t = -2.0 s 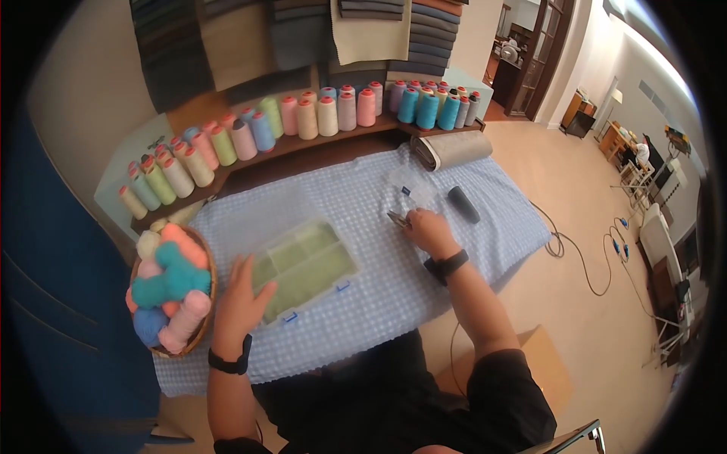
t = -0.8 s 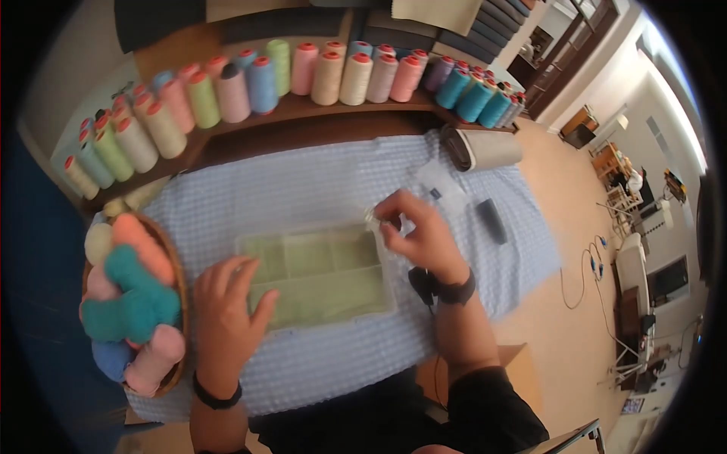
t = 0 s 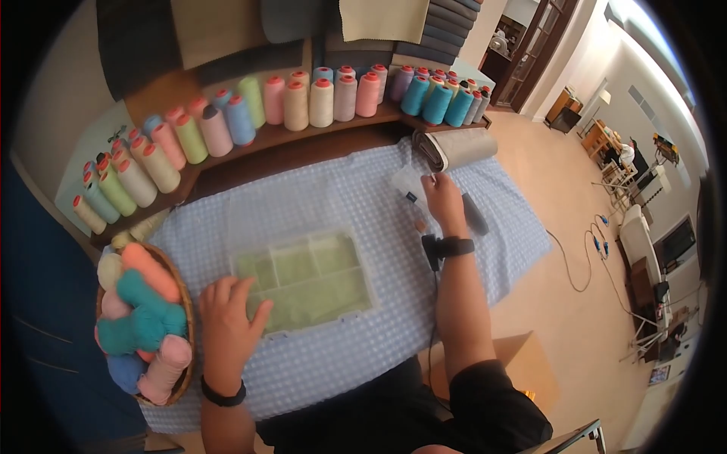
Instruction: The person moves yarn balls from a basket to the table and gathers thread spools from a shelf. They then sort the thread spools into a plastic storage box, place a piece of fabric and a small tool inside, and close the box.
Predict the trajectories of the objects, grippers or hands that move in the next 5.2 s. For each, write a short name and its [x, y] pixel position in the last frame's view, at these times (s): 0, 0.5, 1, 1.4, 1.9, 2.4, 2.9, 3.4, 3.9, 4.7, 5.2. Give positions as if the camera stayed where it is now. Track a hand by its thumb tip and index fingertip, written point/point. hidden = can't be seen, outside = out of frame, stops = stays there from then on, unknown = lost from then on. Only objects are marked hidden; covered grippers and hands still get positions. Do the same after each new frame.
small clear case with blue latch: [411, 187] [411, 187] [414, 186] [413, 184] [377, 170] [304, 256] [302, 259] [303, 260] [302, 261] [320, 264] [314, 255]
metal thread snips: [433, 178] [434, 181] [435, 184] [436, 187] [401, 164] [334, 242] [350, 257] [336, 275] [341, 270] [364, 215] [339, 236]
left hand: [266, 306]/[250, 283] [256, 301]/[252, 290] [320, 377]/[314, 381] [359, 435]/[320, 430] [350, 405]/[328, 404] [287, 293]/[276, 259] [297, 273]/[273, 248] [292, 262]/[273, 258] [296, 264]/[275, 257] [314, 298]/[308, 227] [309, 287]/[295, 217]
right hand: [428, 178]/[431, 180] [410, 197]/[432, 187] [412, 204]/[438, 187] [415, 201]/[439, 183] [377, 202]/[400, 171] [332, 280]/[325, 235] [329, 274]/[323, 246] [321, 277]/[320, 257] [330, 258]/[326, 253] [353, 216]/[354, 204] [344, 247]/[331, 227]

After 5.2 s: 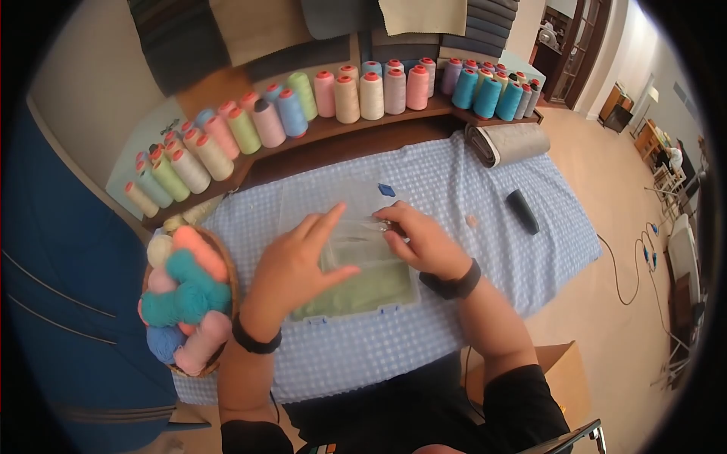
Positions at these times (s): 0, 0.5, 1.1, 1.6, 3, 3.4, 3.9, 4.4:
small clear case with blue latch: [359, 242] [359, 241] [358, 241] [358, 242] [367, 242] [362, 234] [338, 235] [321, 249]
metal thread snips: [386, 225] [373, 227] [363, 229] [366, 236] [375, 239] [378, 225] [344, 226] [320, 235]
small pink sewing tool: [471, 220] [471, 220] [471, 220] [471, 220] [472, 211] [465, 191] [362, 231] [341, 246]
left hand: [352, 273]/[342, 205] [353, 271]/[340, 199] [355, 266]/[336, 199] [354, 265]/[335, 201] [349, 266]/[335, 205] [351, 261]/[330, 196] [340, 260]/[316, 206] [327, 273]/[294, 224]
right hand: [390, 236]/[378, 216] [384, 235]/[372, 219] [380, 238]/[376, 227] [382, 241]/[379, 233] [468, 223]/[469, 213] [460, 197]/[460, 187] [372, 237]/[365, 226] [346, 248]/[341, 237]

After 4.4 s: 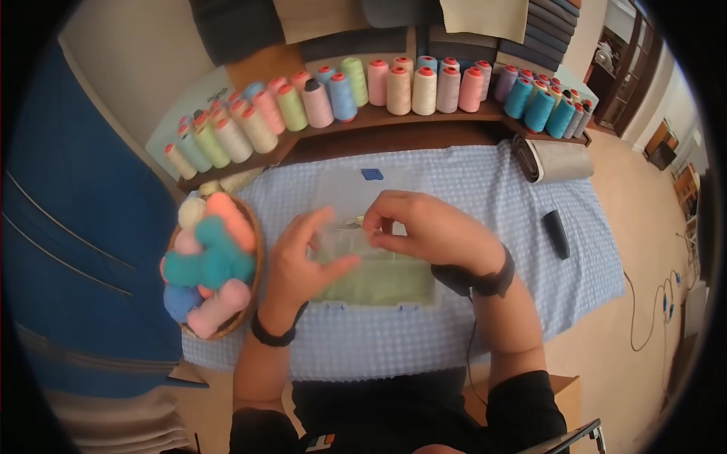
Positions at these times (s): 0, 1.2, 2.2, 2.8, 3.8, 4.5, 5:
small clear case with blue latch: [353, 236] [338, 239] [347, 238] [332, 240] [318, 248] [348, 259] [356, 283]
metal thread snips: [354, 222] [341, 226] [361, 228] hidden hidden [351, 241] hidden
small pink sewing tool: [373, 237] [358, 241] [359, 246] [350, 253] hidden hidden hidden
left hand: [354, 261]/[329, 208] [347, 258]/[318, 207] [345, 269]/[309, 215] [332, 258]/[302, 220] [332, 259]/[307, 239] [335, 268]/[329, 252] [355, 304]/[353, 264]
right hand: [377, 239]/[375, 228] [362, 245]/[361, 236] [380, 207]/[378, 190] [362, 258]/[354, 236] [348, 245]/[340, 227] [366, 278]/[349, 234] [373, 305]/[365, 264]

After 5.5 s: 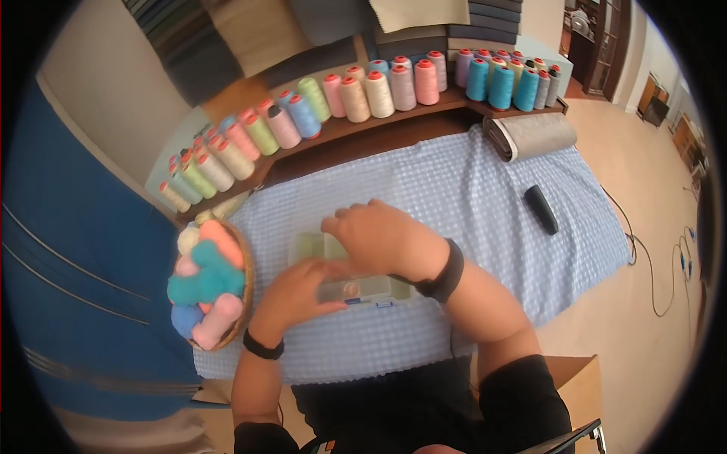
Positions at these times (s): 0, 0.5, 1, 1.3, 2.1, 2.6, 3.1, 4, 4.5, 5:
small clear case with blue latch: [354, 288] [368, 284] [367, 283] [367, 282] [352, 290] [343, 289] [303, 312] [305, 366] [315, 387] [325, 376]
metal thread snips: hidden hidden hidden hidden [361, 277] [351, 277] [334, 304] [290, 369] [299, 388] [307, 377]
small pink sewing tool: [351, 288] [366, 287] [366, 287] [365, 286] [353, 296] [346, 292] [332, 311] [299, 353] [301, 369] [318, 353]
left hand: [342, 306]/[337, 272] [358, 304]/[353, 272] [345, 300]/[341, 277] [343, 302]/[338, 279] [340, 318]/[342, 279] [327, 302]/[326, 273] [301, 323]/[281, 307] [297, 366]/[276, 376] [287, 385]/[275, 393] [304, 377]/[286, 376]
right hand: [335, 268]/[338, 234] [347, 244]/[346, 210] [349, 227]/[356, 202] [349, 220]/[357, 200] [347, 222]/[355, 205] [348, 219]/[353, 206] [340, 278]/[345, 270] [346, 371]/[347, 371] [347, 396]/[349, 400] [358, 383]/[353, 376]

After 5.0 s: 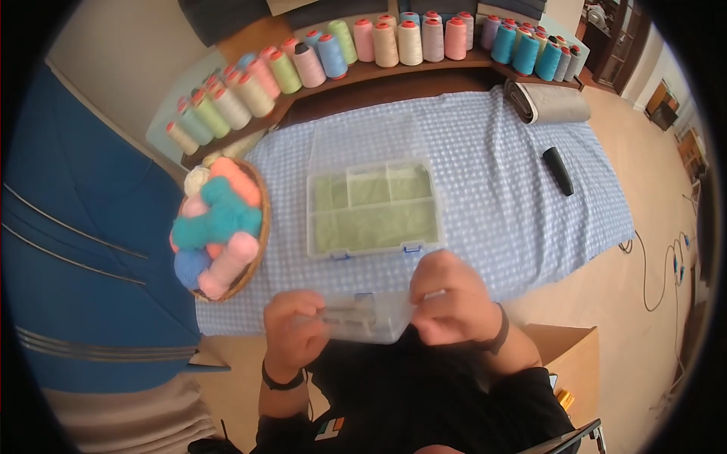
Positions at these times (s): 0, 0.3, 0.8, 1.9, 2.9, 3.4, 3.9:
large clear compartment storage box: [374, 209] [374, 209] [374, 209] [374, 209] [374, 209] [371, 189] [366, 187]
small clear case with blue latch: [363, 317] [347, 271] [383, 223] [384, 226] stops
metal thread snips: [346, 317] [349, 273] [379, 212] [376, 220] hidden hidden hidden
small pink sewing tool: [353, 291] [360, 282] [383, 231] stops
left hand: [334, 322]/[318, 319] [338, 301]/[324, 272] [338, 243]/[331, 212] [354, 262]/[354, 237] [320, 201]/[319, 187] [320, 204]/[314, 185] [312, 199]/[302, 185]
right hand: [408, 319]/[411, 307] [400, 301]/[393, 245] [409, 247]/[411, 197] [413, 241]/[415, 198] [422, 144]/[420, 138] [423, 143]/[427, 111] [427, 146]/[423, 120]

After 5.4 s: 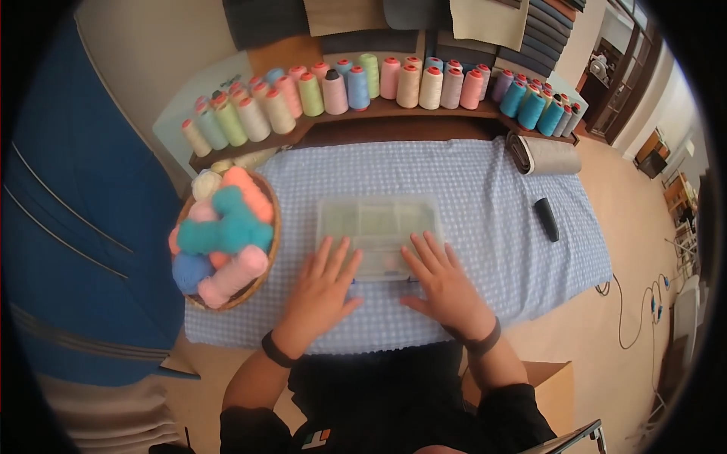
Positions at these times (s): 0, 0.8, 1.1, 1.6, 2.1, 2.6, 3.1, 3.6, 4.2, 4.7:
left hand: [359, 300]/[357, 251] [354, 297]/[360, 252] [360, 288]/[359, 249] [355, 283]/[358, 247] [353, 286]/[358, 249] [349, 284]/[356, 250] stops
right hand: [407, 300]/[405, 250] [412, 288]/[402, 254] [408, 279]/[402, 251] [408, 274]/[400, 249] [407, 274]/[400, 250] [407, 281]/[400, 253] [419, 283]/[411, 256] stops

